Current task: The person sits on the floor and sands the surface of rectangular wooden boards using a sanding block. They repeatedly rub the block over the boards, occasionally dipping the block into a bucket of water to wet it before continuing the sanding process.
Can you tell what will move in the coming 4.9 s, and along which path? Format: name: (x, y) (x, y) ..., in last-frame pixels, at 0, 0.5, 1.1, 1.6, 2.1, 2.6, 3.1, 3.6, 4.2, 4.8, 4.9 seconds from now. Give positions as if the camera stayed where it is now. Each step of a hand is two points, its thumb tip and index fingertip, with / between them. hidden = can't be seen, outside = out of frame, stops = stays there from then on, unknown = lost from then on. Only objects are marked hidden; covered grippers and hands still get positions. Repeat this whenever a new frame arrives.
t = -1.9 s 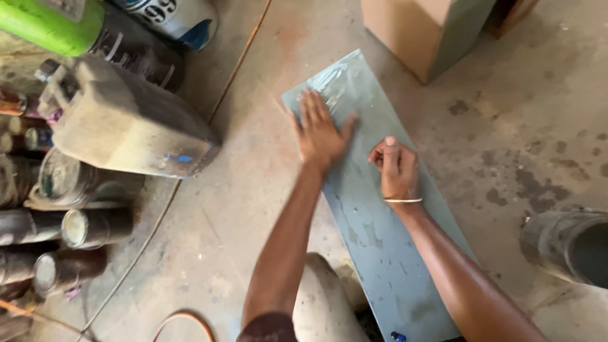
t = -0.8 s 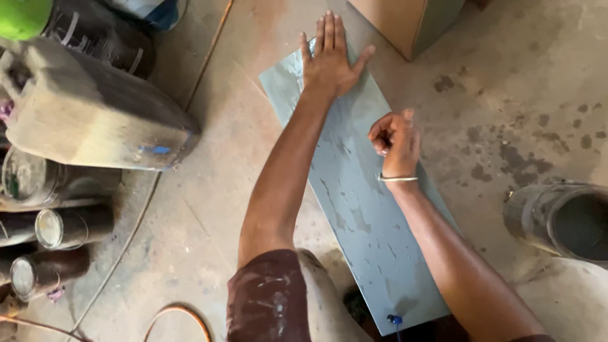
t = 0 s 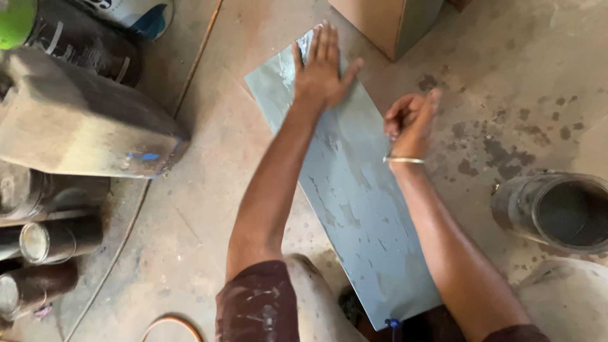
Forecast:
dark sanding block: hidden hidden hidden hidden hidden hidden hidden (383, 244) (352, 276) (394, 256) (424, 243)
left hand: (361, 63)/(333, 26) (377, 103)/(345, 60) (389, 134)/(352, 99) (321, 153)/(287, 131) (290, 160)/(275, 145) (280, 153)/(282, 136) (282, 154)/(284, 151) (339, 140)/(314, 112) (341, 138)/(320, 116) stops
right hand: (447, 94)/(404, 115) (477, 83)/(430, 106) (416, 160)/(414, 153) (375, 218)/(363, 187) (304, 174)/(289, 126) (301, 179)/(282, 144) (321, 226)/(303, 193) (390, 315)/(370, 258) (389, 330)/(362, 287) (396, 323)/(377, 266) (426, 300)/(424, 241)

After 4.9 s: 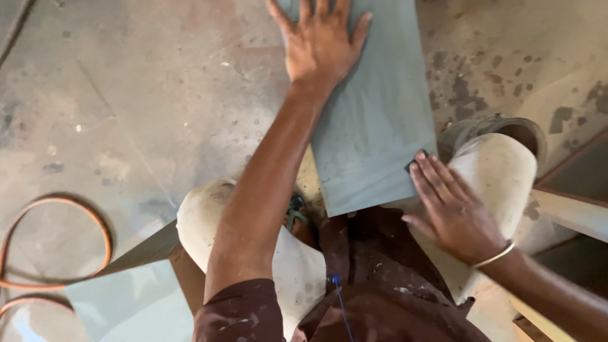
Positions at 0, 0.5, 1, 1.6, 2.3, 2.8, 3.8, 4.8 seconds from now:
dark sanding block: (416, 161) hidden hidden hidden (401, 139) (396, 149) hidden hidden
left hand: (364, 16)/outside (349, 24)/outside (347, 22)/outside (340, 28)/outside (348, 17)/outside (343, 18)/outside (329, 9)/outside (305, 13)/outside
right hand: (404, 215)/(416, 160) (360, 105)/(381, 23) (369, 88)/(382, 16) (364, 111)/(379, 34) (390, 209)/(395, 136) (393, 213)/(391, 149) outside outside

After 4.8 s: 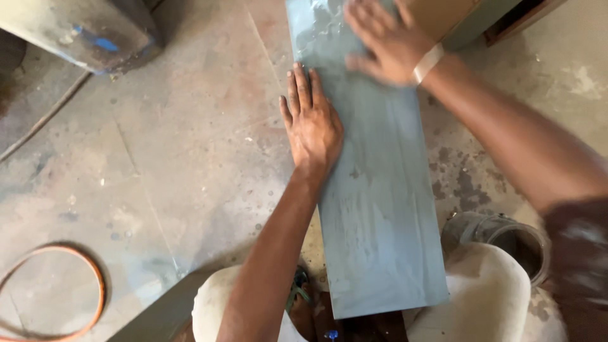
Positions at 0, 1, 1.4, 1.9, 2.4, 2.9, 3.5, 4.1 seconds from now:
long grey-topped wooden box: (371, 152) (367, 151) (376, 157) (380, 156) (379, 155) (371, 156) (365, 156) (358, 156)
left hand: (325, 105)/(310, 70) (298, 86)/(301, 69) (307, 86)/(303, 73) (308, 87)/(306, 73) (309, 89)/(304, 77) (312, 87)/(302, 75) (321, 87)/(296, 72) (307, 83)/(281, 59)
right hand: (348, 64)/(350, 12) (345, 156)/(325, 111) (357, 31)/outside (348, 33)/outside (365, 23)/outside (368, 115)/(367, 59) (369, 96)/(379, 39) (357, 261)/(343, 204)

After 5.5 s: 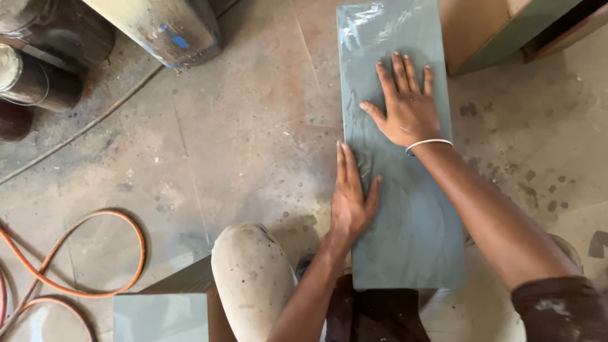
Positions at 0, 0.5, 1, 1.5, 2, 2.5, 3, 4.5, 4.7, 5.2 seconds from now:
left hand: (374, 182)/(343, 150) (347, 73)/(329, 36) (339, 30)/(323, 10) (367, 184)/(340, 148) (370, 225)/(342, 189) (378, 234)/(351, 195) (373, 194)/(380, 164) (425, 79)/(426, 38) (442, 80)/(439, 40) (389, 289)/(413, 252)
right hand: (362, 108)/(381, 67) (365, 102)/(375, 65) (359, 103)/(369, 64) (368, 98)/(378, 63) (372, 99)/(383, 62) (389, 85)/(388, 63) (424, 73)/(412, 60) (478, 120)/(459, 110) (488, 125)/(469, 116) (459, 154)/(449, 138)

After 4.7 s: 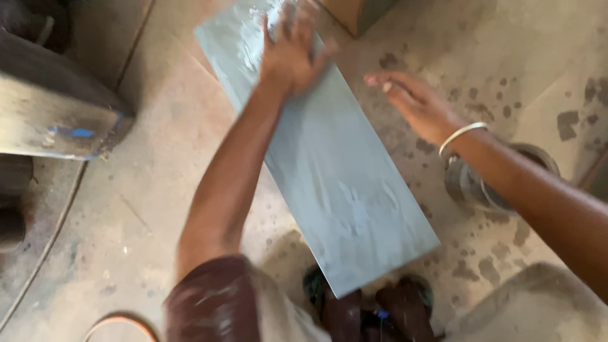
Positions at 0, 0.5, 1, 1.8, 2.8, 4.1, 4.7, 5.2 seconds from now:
long grey-topped wooden box: (318, 141) (318, 141) (318, 141) (317, 146) (161, 202) outside stops
grey water bucket: (499, 181) (499, 181) (499, 181) (499, 181) (499, 181) (499, 181) (519, 149) (548, 77)
dark sanding block: hidden hidden hidden (365, 172) (221, 147) hidden hidden hidden
left hand: (334, 51)/(312, 11) (378, 282)/(385, 237) (400, 251)/(435, 216) (284, 131)/(270, 128) (148, 231)/(154, 220) (319, 146)/(312, 132) (483, 147)/(480, 130) (514, 83)/(516, 59)
right hand: (386, 85)/(371, 80) (372, 128)/(363, 111) (360, 147)/(360, 114) (369, 184)/(356, 163) (226, 153)/(216, 145) (476, 185)/(462, 183) (526, 165)/(508, 156) (534, 109)/(524, 95)

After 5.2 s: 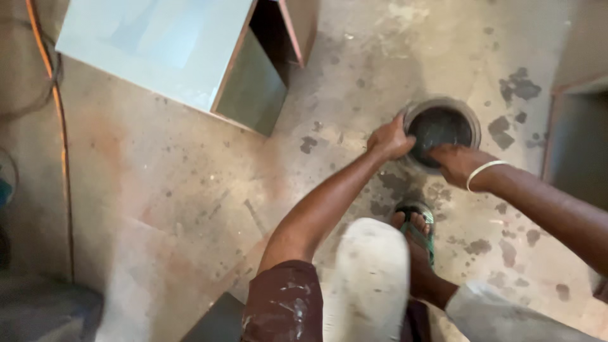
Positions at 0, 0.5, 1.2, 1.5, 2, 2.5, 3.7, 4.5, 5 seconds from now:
short grey-topped wooden box: (166, 49) (166, 49) (166, 49) (166, 49) (166, 49) (166, 49) (166, 49) (160, 95) (200, 100)
grey water bucket: (439, 135) (400, 121) (388, 111) stops
dark sanding block: hidden hidden hidden hidden hidden hidden hidden (407, 84) (223, 93)
left hand: (411, 145)/(403, 110) (380, 132)/(360, 109) (229, 107)/(198, 66) (153, 114)/(122, 57) (232, 90)/(177, 61) (230, 77)/(196, 41) (251, 74)/(215, 35) (251, 118)/(241, 78) (245, 157)/(203, 133)
right hand: (442, 171)/(427, 154) (399, 145)/(401, 144) (389, 136)/(391, 132) (392, 134)/(393, 132) (386, 137)/(385, 136) (389, 131)/(385, 132) (409, 112)/(397, 108) (415, 65)/(395, 62) (265, 135)/(230, 107)

